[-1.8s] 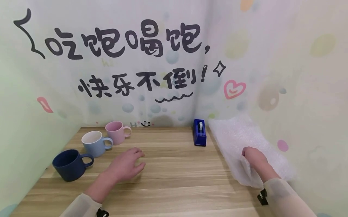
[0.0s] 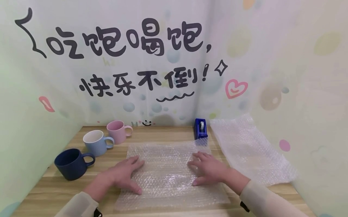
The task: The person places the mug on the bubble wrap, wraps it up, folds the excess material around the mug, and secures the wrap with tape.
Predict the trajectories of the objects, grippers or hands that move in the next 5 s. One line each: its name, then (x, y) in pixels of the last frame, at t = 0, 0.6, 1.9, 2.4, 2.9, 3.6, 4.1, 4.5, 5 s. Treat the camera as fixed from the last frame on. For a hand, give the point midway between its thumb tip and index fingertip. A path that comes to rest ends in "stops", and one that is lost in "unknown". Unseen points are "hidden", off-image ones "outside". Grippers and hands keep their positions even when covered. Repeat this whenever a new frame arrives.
dark blue mug: (71, 164) (71, 164) (72, 163) (100, 147) (167, 151) (176, 156) stops
left hand: (143, 175) (142, 173) (69, 161) (106, 143) (167, 149) (177, 152) stops

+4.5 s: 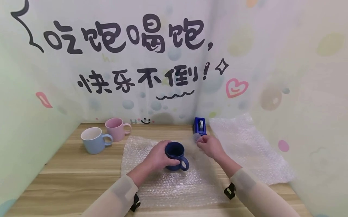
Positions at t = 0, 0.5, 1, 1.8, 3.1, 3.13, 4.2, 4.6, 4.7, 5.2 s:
bubble wrap sheet: (169, 173) (168, 173) (169, 174) (170, 175) (182, 174) (182, 175) (178, 168) (173, 162) (170, 163) (173, 160)
left hand: (175, 153) (176, 153) (163, 142) (152, 139) (170, 156) (170, 156) (170, 157) (171, 155) (172, 151) (167, 144)
right hand: (198, 144) (179, 150) (182, 152) (182, 152) (177, 149) (176, 148) (177, 194) (170, 174) (168, 162) (168, 141)

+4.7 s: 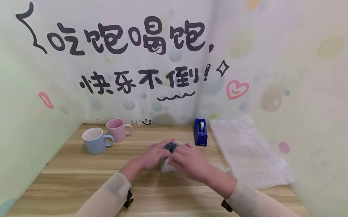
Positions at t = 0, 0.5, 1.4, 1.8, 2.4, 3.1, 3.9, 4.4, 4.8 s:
left hand: (172, 151) (168, 145) (167, 154) (171, 158) (172, 158) (164, 150) (170, 151) stops
right hand: (168, 163) (169, 142) (173, 161) (174, 161) (174, 156) (178, 154) (172, 181) (175, 157) (173, 146)

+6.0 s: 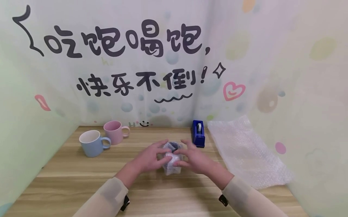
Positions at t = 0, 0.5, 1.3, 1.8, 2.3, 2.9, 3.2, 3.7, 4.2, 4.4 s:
right hand: (173, 159) (173, 158) (176, 149) (200, 135) (200, 134) (199, 134) (200, 135) (201, 137) (204, 140) (201, 143)

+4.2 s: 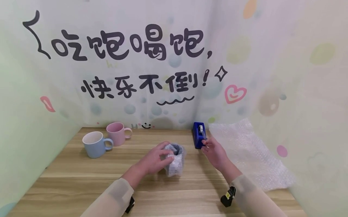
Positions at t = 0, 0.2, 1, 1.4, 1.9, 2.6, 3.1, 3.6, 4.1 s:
strip of clear tape: hidden hidden hidden (201, 139) (200, 142) (191, 134) (175, 133) (173, 133) (174, 137)

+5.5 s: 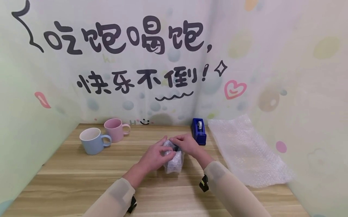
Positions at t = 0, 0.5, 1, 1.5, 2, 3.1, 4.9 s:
dark blue mug: (173, 156) (174, 156) (174, 157) (174, 156) (173, 153) (177, 128) (176, 128)
bubble wrap sheet: (174, 160) (174, 160) (174, 160) (174, 159) (173, 155) (177, 129) (176, 128)
strip of clear tape: (171, 143) (173, 145) (171, 145) (171, 145) (169, 157) hidden hidden
left hand: (174, 152) (175, 150) (176, 154) (176, 154) (170, 137) (169, 130) (143, 156)
right hand: (169, 140) (170, 140) (170, 140) (171, 138) (169, 164) (185, 130) (237, 157)

